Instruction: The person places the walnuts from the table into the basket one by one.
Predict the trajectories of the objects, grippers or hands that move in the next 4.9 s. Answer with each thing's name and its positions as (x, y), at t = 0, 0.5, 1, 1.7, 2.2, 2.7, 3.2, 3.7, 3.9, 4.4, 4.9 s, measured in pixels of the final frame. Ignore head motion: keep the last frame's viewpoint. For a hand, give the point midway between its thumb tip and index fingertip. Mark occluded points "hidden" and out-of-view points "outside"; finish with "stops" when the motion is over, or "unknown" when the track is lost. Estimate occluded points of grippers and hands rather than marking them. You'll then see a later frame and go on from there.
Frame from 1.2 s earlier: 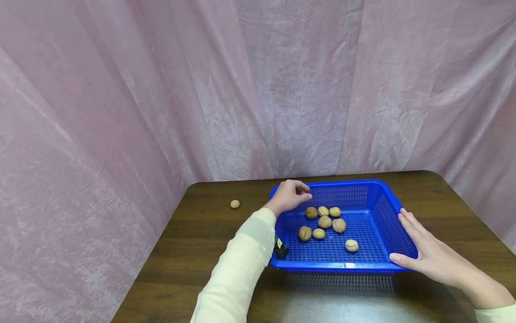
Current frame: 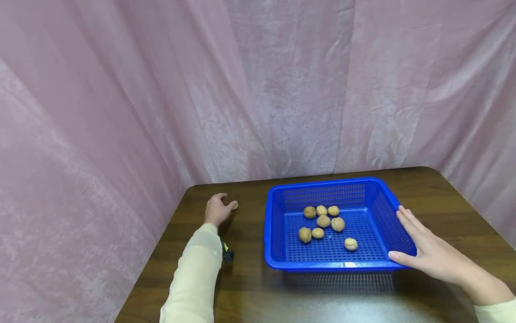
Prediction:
small pale walnut: (234, 205) (234, 205) (234, 206) (235, 210) (236, 206) (252, 196) (290, 182) (317, 184) (316, 183) (320, 208) (320, 215)
left hand: (230, 197) (232, 201) (234, 205) (236, 208) (238, 205) (254, 198) (292, 185) (318, 185) (317, 185) (321, 208) (317, 213)

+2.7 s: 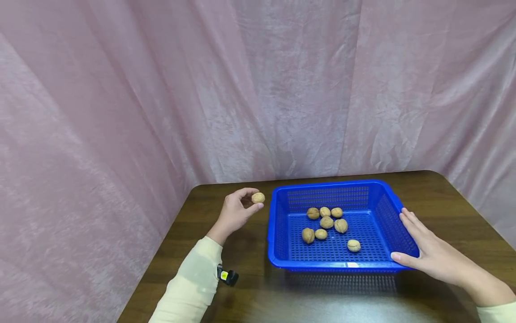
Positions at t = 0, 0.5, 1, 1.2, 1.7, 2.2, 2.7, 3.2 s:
small pale walnut: (258, 197) (296, 185) (322, 187) (321, 186) (325, 209) (324, 217) (304, 228) (304, 228)
left hand: (259, 198) (296, 186) (322, 187) (321, 186) (325, 209) (320, 214) (320, 211) (321, 192)

